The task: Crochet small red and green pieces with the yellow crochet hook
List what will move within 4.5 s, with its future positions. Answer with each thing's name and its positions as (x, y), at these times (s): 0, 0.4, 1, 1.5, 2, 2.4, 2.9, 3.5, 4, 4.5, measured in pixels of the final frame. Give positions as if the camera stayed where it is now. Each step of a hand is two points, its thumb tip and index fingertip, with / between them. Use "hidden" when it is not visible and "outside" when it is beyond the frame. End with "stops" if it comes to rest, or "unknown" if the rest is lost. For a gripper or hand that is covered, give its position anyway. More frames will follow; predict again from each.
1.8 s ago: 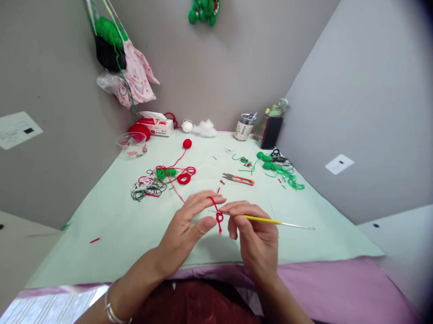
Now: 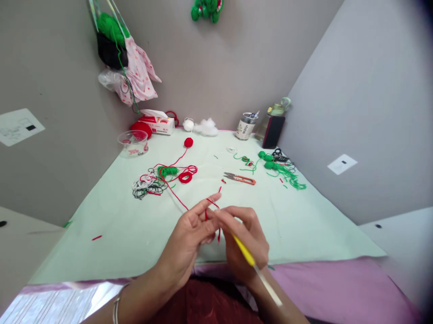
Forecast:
yellow crochet hook: (244, 250) (254, 218) (249, 238) (259, 228) (248, 257) (264, 218) (261, 230) (246, 244) (248, 243) (259, 246)
right hand: (226, 219)/(220, 210) (229, 211)/(221, 213) (226, 219)/(217, 211) (226, 213)/(218, 209) (223, 228)/(211, 221) (238, 211)/(227, 213) (233, 218)/(223, 213) (223, 219)/(213, 213) (225, 217)/(215, 212) (228, 225)/(215, 220)

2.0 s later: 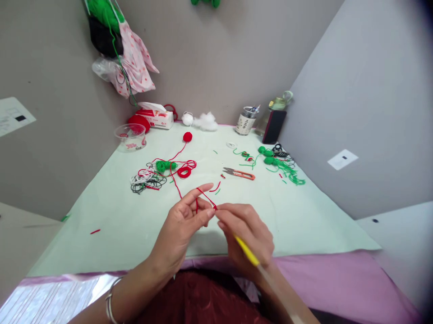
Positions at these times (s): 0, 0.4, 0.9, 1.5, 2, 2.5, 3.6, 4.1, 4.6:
yellow crochet hook: (247, 250) (263, 212) (260, 224) (245, 238) (247, 236) (258, 239) (260, 207) (271, 204) (266, 203)
left hand: (218, 206)/(214, 185) (225, 210)/(224, 192) (221, 205)/(221, 194) (224, 205)/(221, 191) (224, 209)/(218, 186) (220, 206)/(218, 186) (224, 208)/(224, 195) (219, 203)/(219, 189) (219, 205)/(221, 192)
right hand: (222, 222)/(209, 215) (237, 205)/(226, 207) (232, 213)/(222, 207) (222, 214)/(212, 207) (223, 211)/(214, 206) (227, 219)/(214, 214) (236, 201)/(226, 201) (244, 199)/(232, 200) (246, 201)/(232, 203)

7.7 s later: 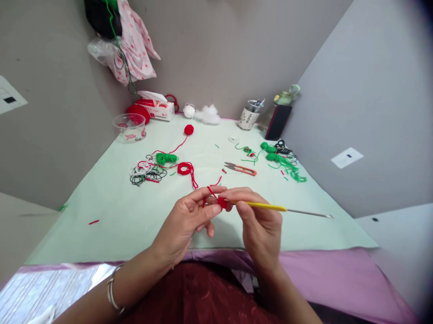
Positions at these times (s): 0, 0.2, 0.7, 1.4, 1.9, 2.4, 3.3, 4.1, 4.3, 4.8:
yellow crochet hook: (267, 206) (239, 238) (267, 204) (261, 206) (254, 205) (253, 206) (250, 211) (249, 209) (248, 210) (245, 205)
left hand: (228, 204)/(228, 188) (226, 199)/(225, 185) (228, 202)/(228, 190) (229, 204)/(224, 182) (224, 204)/(224, 186) (217, 199)/(220, 185) (222, 204)/(219, 185) (212, 197)/(216, 180) (218, 202)/(218, 180) (208, 200)/(214, 178)
right hand: (236, 199)/(224, 197) (222, 210)/(210, 204) (238, 197)/(226, 195) (231, 198)/(223, 197) (223, 201)/(225, 199) (222, 201)/(225, 200) (218, 204)/(221, 204) (217, 201)/(222, 201) stops

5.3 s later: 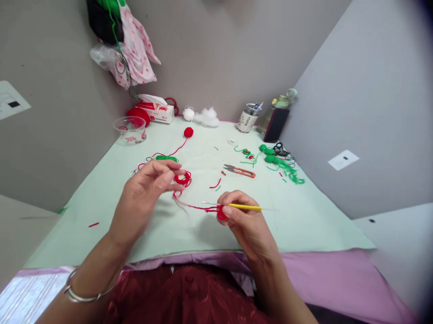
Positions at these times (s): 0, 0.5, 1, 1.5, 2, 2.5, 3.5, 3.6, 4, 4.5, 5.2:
yellow crochet hook: (245, 207) (254, 218) (260, 215) (257, 211) (258, 211) (252, 227) (273, 204) (274, 202) (270, 249) (263, 246) (263, 226)
small red crochet piece with yarn: (221, 214) (228, 227) (230, 212) (231, 214) (227, 206) (225, 204) (221, 207) (219, 207) (219, 208) (221, 208) (217, 203)
left hand: (174, 168)/(173, 181) (181, 166)/(202, 196) (232, 206)/(230, 185) (227, 201)/(233, 193) (229, 205)/(223, 187) (226, 200)/(221, 189) (225, 201)/(224, 181) (222, 200)/(222, 181) (221, 202)/(219, 182) (226, 202)/(224, 185) (222, 199)/(223, 187)
right hand: (219, 208)/(225, 210) (229, 220)/(235, 221) (230, 208)/(235, 208) (234, 210)/(238, 213) (228, 201)/(236, 203) (225, 204)/(228, 203) (246, 200)/(235, 200) (248, 200)/(234, 202) (233, 224)/(222, 217) (234, 219)/(222, 210) (234, 209)/(225, 203)

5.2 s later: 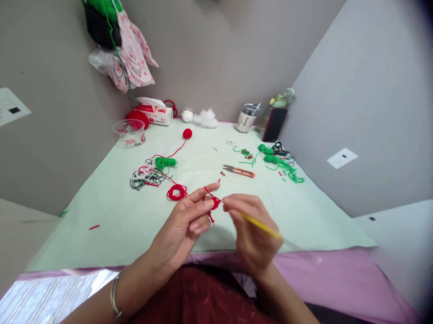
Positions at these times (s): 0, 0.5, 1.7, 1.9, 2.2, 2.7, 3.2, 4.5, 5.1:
yellow crochet hook: (260, 225) (257, 219) (247, 250) (246, 253) (260, 252) (253, 258) (253, 256) (274, 206) (271, 212)
left hand: (219, 199)/(221, 187) (222, 200)/(224, 189) (223, 205)/(215, 180) (223, 202)/(222, 187) (210, 191)/(215, 183) (224, 203)/(223, 185) (223, 203)/(217, 181) (215, 197)/(219, 186) (219, 200)/(222, 189)
right hand: (231, 209)/(222, 203) (231, 205)/(222, 200) (227, 218)/(214, 210) (226, 220)/(216, 211) (232, 218)/(225, 212) (228, 225)/(219, 216) (229, 224)/(218, 213) (250, 201)/(240, 200) (241, 202)/(232, 198)

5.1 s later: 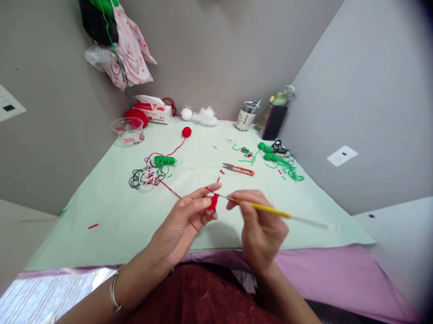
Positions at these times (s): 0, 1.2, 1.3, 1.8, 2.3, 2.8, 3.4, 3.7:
yellow crochet hook: (269, 210) (274, 208) (264, 206) (270, 210) (272, 204) (263, 196) (277, 212) (257, 218)
right hand: (240, 200)/(230, 196) (245, 202)/(235, 201) (239, 201)/(228, 200) (239, 201)/(232, 198) (247, 198)/(236, 196) (242, 195)/(229, 196) (242, 204)/(229, 201) (226, 208)/(217, 201)

